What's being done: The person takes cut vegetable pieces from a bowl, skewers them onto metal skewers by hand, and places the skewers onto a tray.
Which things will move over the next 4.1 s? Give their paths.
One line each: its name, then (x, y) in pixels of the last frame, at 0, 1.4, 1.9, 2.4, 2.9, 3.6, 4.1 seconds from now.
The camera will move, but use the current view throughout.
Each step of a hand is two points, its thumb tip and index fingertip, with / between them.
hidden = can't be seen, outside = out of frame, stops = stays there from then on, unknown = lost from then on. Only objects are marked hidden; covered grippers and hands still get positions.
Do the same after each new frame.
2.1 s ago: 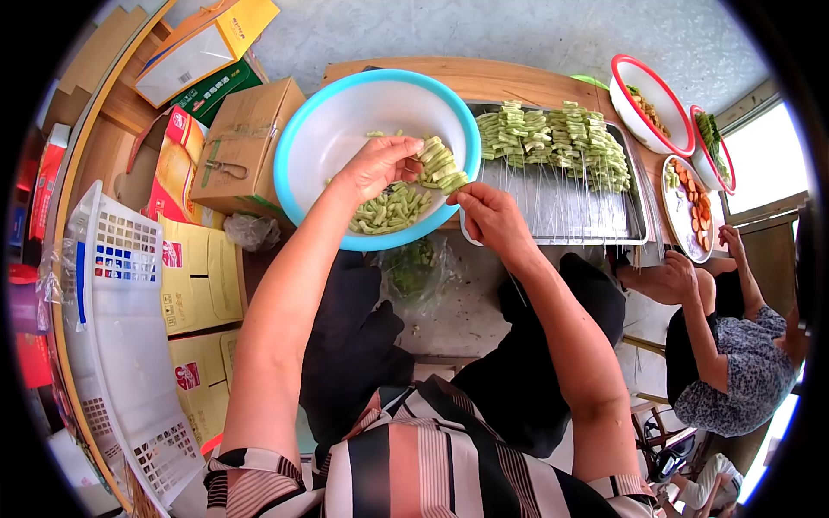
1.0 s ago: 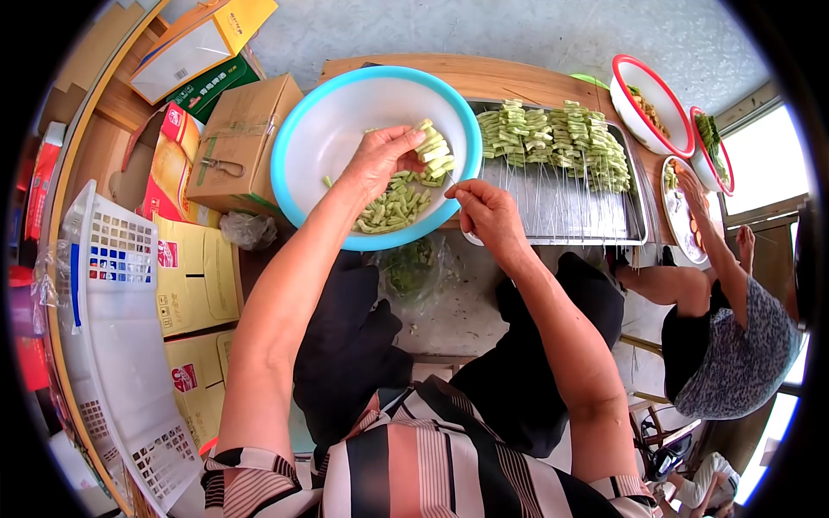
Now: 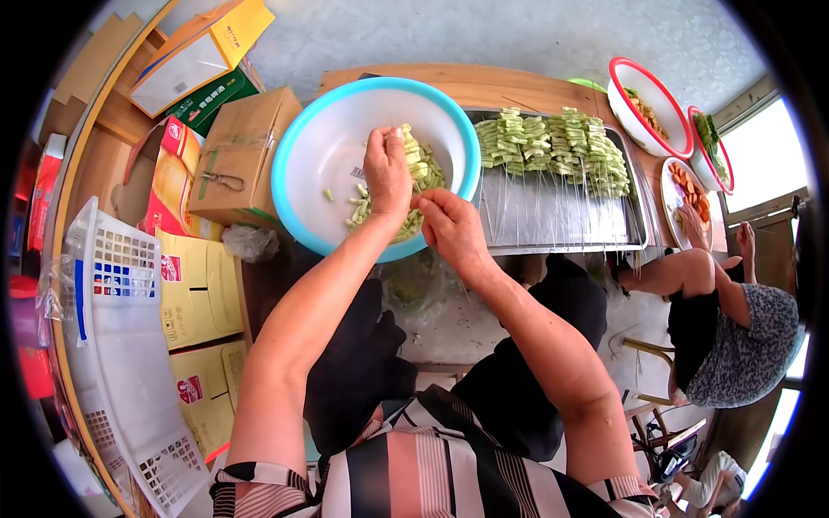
metal skewer loaded with green vegetable strips: (413, 158) (455, 165) (453, 175) (444, 188) stops
left hand: (397, 130)/(400, 138) (379, 209)/(376, 200) (394, 203)/(393, 197) (400, 150)/(405, 157) stops
right hand: (424, 203)/(416, 210) (469, 198)/(460, 210) (469, 206)/(460, 219) (463, 217)/(458, 227) stops

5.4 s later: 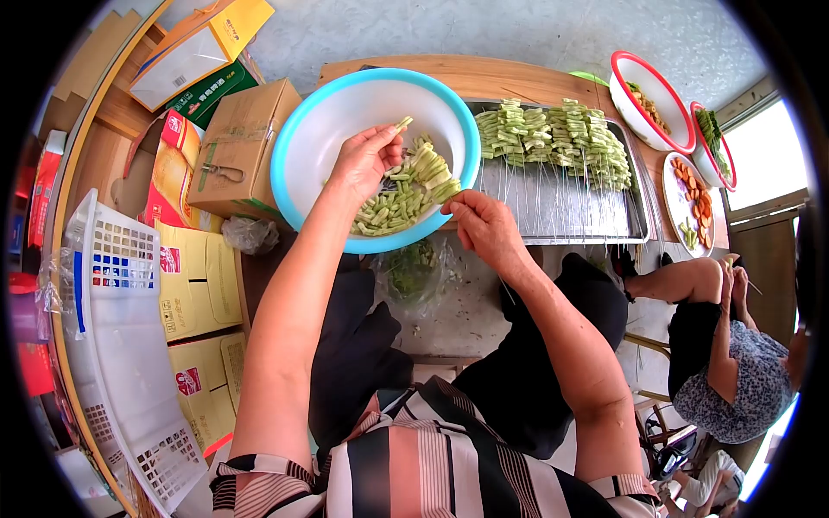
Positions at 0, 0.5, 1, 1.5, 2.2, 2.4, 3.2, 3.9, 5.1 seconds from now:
metal skewer loaded with green vegetable strips: (435, 175) (434, 175) (434, 175) (436, 173) (445, 161) (449, 161) (448, 162) (442, 176) hidden
left hand: (393, 129)/(401, 130) (392, 130)/(400, 130) (392, 129)/(401, 129) (397, 132)/(404, 133) (395, 154)/(398, 156) (378, 192)/(379, 195) (393, 185)/(401, 179) (401, 141)/(411, 136) (397, 134)/(412, 135)
right hand: (456, 208)/(449, 218) (455, 208)/(449, 218) (454, 207)/(448, 217) (457, 207)/(451, 216) (465, 196)/(457, 208) (467, 196)/(459, 208) (468, 197)/(460, 207) (462, 207)/(457, 218) unknown

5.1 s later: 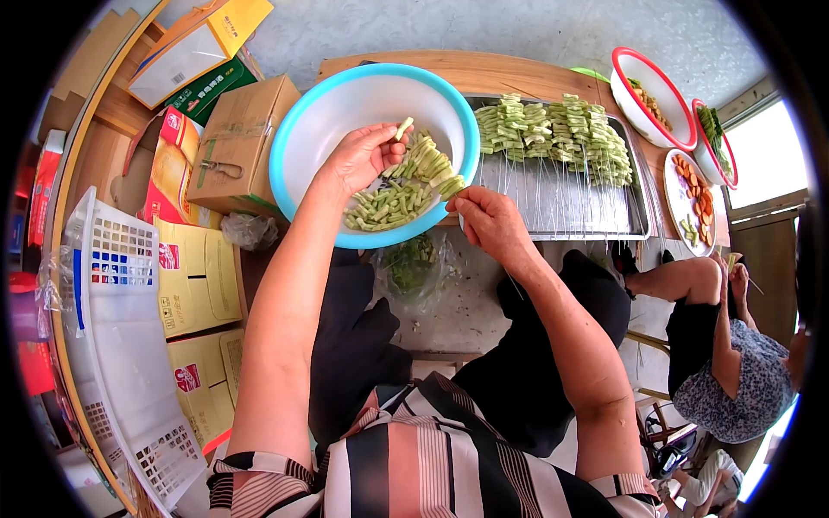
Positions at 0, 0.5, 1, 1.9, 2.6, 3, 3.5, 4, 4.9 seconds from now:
metal skewer loaded with green vegetable strips: hidden (437, 171) (434, 175) (430, 168) (425, 156) (432, 151) (530, 116) (521, 124) (521, 135)
left hand: (395, 128)/(410, 130) (394, 128)/(408, 130) (391, 131)/(406, 132) (403, 138)/(411, 142) (402, 127)/(408, 131) (406, 118)/(415, 119) (400, 116)/(409, 119) (398, 115)/(406, 117) (348, 154)/(360, 151)

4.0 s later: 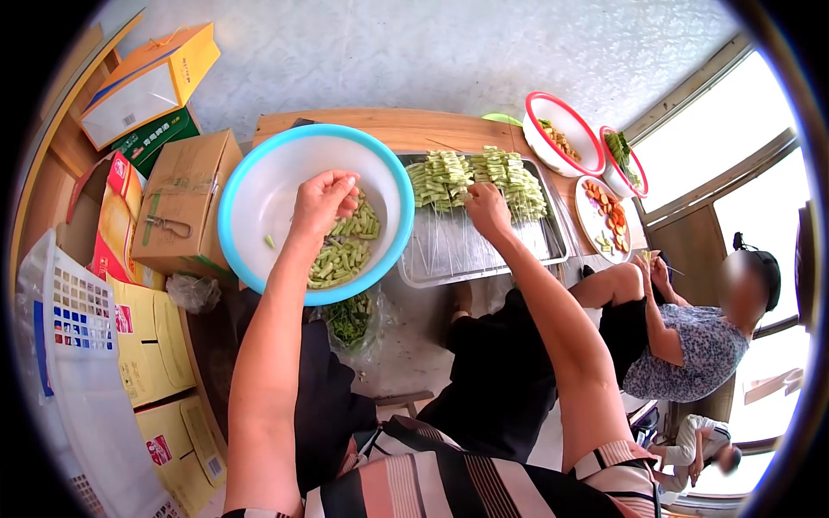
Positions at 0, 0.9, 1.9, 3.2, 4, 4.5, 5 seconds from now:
left hand: (350, 179)/(356, 180) (310, 217)/(319, 213) (289, 237)/(298, 234) (291, 220)/(302, 217) (289, 229)/(297, 226) (301, 225)/(306, 225) unknown

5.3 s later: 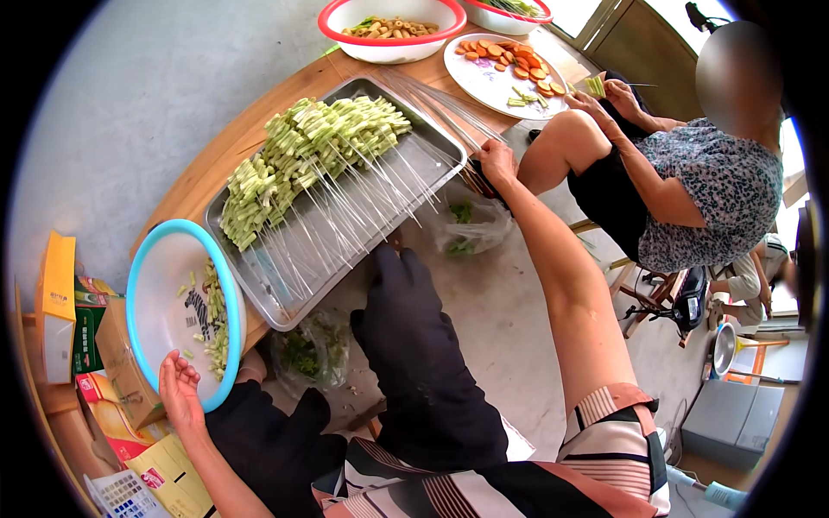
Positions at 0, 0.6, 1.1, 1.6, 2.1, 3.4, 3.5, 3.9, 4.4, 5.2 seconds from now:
thin metal skewer: (456, 122) (458, 127) (306, 231) (164, 374) (165, 375) (163, 292) (146, 295) (155, 306) (176, 292) (182, 307)
thin metal skewer: (460, 119) (462, 124) (300, 236) (152, 392) (154, 383) (158, 360) (159, 361) (162, 361) (163, 368) (163, 368)
right hand: (478, 151)/(484, 150) (489, 160)/(486, 165) (296, 305)/(299, 317) (191, 403)/(201, 416) (195, 399)/(204, 406) (193, 318)/(186, 323) (183, 325)/(176, 331) (174, 324)/(167, 329) (186, 302)/(177, 303) (189, 312)/(184, 319)

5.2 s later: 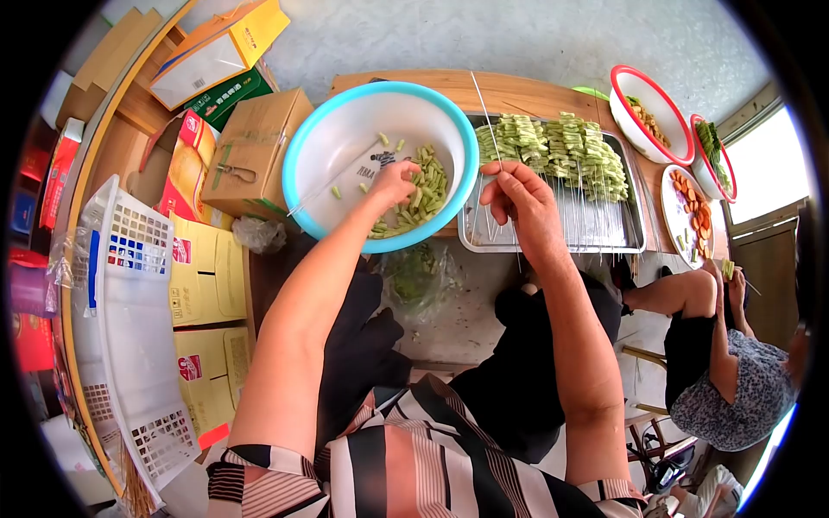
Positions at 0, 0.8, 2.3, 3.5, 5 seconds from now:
thin metal skewer: (500, 164) (505, 175) (481, 203) (466, 205) (477, 187)
pale green vegetable strip: hidden hidden (428, 157) (424, 143) (471, 170)
left hand: (413, 192)/(418, 175) (397, 208)/(403, 199) (427, 164)/(430, 154) (417, 144)/(424, 144) (429, 155)/(435, 157)
right hand: (506, 173)/(486, 171) (508, 182)/(491, 176) (484, 192)/(468, 193) (468, 202)/(455, 202) (477, 187)/(464, 190)

